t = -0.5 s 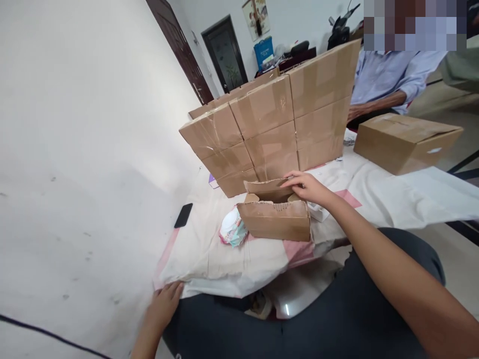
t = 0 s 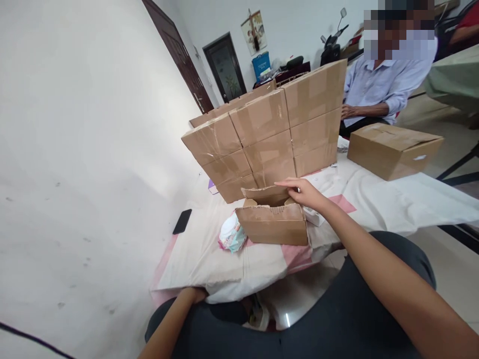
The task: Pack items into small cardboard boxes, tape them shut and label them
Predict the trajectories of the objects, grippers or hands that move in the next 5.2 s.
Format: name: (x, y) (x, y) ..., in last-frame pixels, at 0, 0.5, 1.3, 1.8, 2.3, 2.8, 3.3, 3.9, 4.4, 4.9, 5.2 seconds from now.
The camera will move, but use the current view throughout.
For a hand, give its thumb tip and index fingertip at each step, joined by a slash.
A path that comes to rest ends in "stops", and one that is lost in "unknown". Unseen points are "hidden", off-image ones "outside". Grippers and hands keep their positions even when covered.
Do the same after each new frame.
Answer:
small cardboard box with ragged flaps: (273, 218) (276, 220) (275, 225) (278, 227) (277, 225) (271, 227) (260, 229) (254, 227) stops
pastel soft tissue pack: (232, 233) (232, 233) (215, 218) (275, 215) (283, 223) (278, 224) (262, 222) hidden hidden hidden hidden
right hand: (289, 191)/(274, 185) (277, 207)/(271, 203) (277, 237)/(268, 218) (297, 182)/(294, 178) (300, 179)/(296, 178) (296, 183)/(294, 182) (275, 199)/(265, 198) (273, 197)/(264, 200) (276, 197)/(270, 207) (311, 203)/(318, 210) (308, 205)/(316, 209)

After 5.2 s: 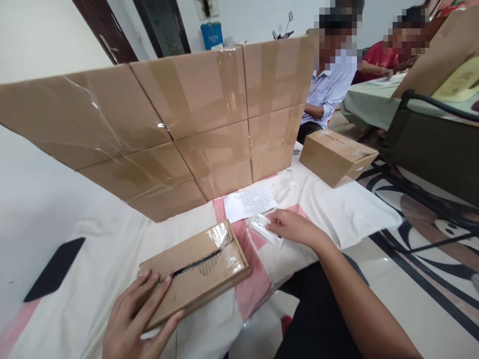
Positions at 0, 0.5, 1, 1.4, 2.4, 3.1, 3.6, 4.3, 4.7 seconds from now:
small cardboard box with ragged flaps: (195, 273) (193, 273) (191, 275) (192, 278) (191, 283) (191, 287) stops
right hand: (268, 226)/(278, 231) (270, 225)/(279, 234) (273, 225)/(284, 233) (275, 232)/(294, 239) (277, 239)/(296, 243) stops

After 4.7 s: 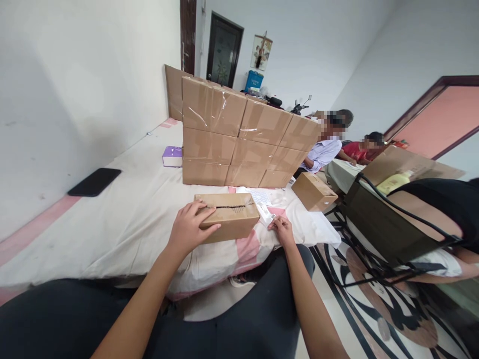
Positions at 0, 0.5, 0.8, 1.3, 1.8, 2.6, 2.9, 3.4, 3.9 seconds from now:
strip of clear tape: hidden hidden hidden hidden hidden hidden (273, 217) (271, 221) (245, 197)
right hand: (273, 218)/(280, 227) (273, 218)/(276, 227) (273, 218)/(275, 228) (274, 218)/(277, 228) (277, 218)/(281, 228) (275, 219)/(280, 228) (274, 220)/(279, 229) (271, 219)/(279, 230) (246, 190)/(257, 204)

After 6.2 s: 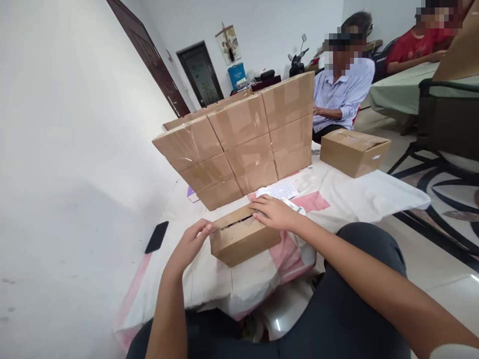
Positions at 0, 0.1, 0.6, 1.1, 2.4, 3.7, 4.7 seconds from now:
left hand: (213, 225)/(212, 235) (218, 228)/(214, 232) (211, 231)/(211, 232) (212, 233)/(211, 233) (206, 231)/(205, 225) (213, 234)/(210, 224) (216, 234)/(218, 224)

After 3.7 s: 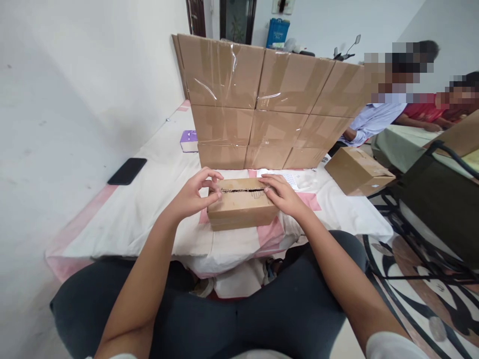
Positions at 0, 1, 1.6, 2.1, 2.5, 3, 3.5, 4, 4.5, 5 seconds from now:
small cardboard box with ragged flaps: (242, 202) (242, 202) (242, 203) (242, 202) (243, 203) (242, 203) (245, 207) (252, 212) stops
white sheet of labels: (281, 178) (281, 178) (281, 178) (281, 178) (281, 178) (275, 178) (275, 175) (293, 161) (308, 174) (312, 172)
left hand: (221, 193)/(222, 182) (223, 195)/(229, 186) (223, 196)/(225, 180) (224, 190)/(222, 184) (222, 183)/(221, 183) (221, 183)/(219, 183) (221, 184)/(219, 184) (260, 178)/(256, 167) (299, 174)/(301, 160) (295, 165)/(294, 160)
right hand: (265, 189)/(258, 181) (265, 190)/(258, 181) (264, 191)/(258, 182) (263, 191)/(257, 184) (308, 162)/(305, 159) (289, 186)/(296, 186) (290, 183)/(291, 180) (304, 166)/(308, 169) (309, 172)/(301, 169) (312, 173)/(302, 167)

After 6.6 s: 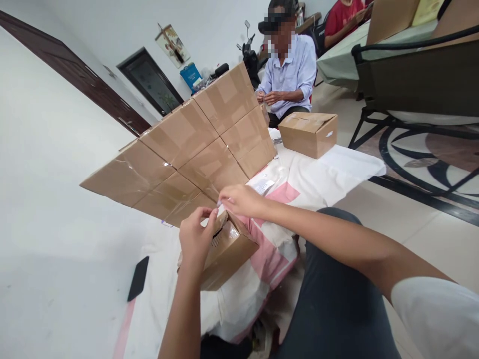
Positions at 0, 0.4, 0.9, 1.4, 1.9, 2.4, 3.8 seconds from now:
small cardboard box with ragged flaps: (225, 251) (221, 252) (222, 252) (222, 252) (223, 252) (223, 251) (404, 151)
small white label sticker: (220, 207) (239, 204) hidden hidden hidden hidden hidden
left hand: (213, 210)/(211, 215) (203, 230)/(203, 235) (203, 230)/(202, 234) (203, 230)/(202, 234) (203, 231)/(201, 234) (203, 231)/(202, 236) (199, 278)/(200, 271)
right hand: (228, 193)/(223, 194) (245, 200)/(242, 202) (257, 243)/(246, 240) (243, 220)/(241, 219) (245, 224)/(242, 225) (259, 235)/(252, 238) (410, 163)/outside

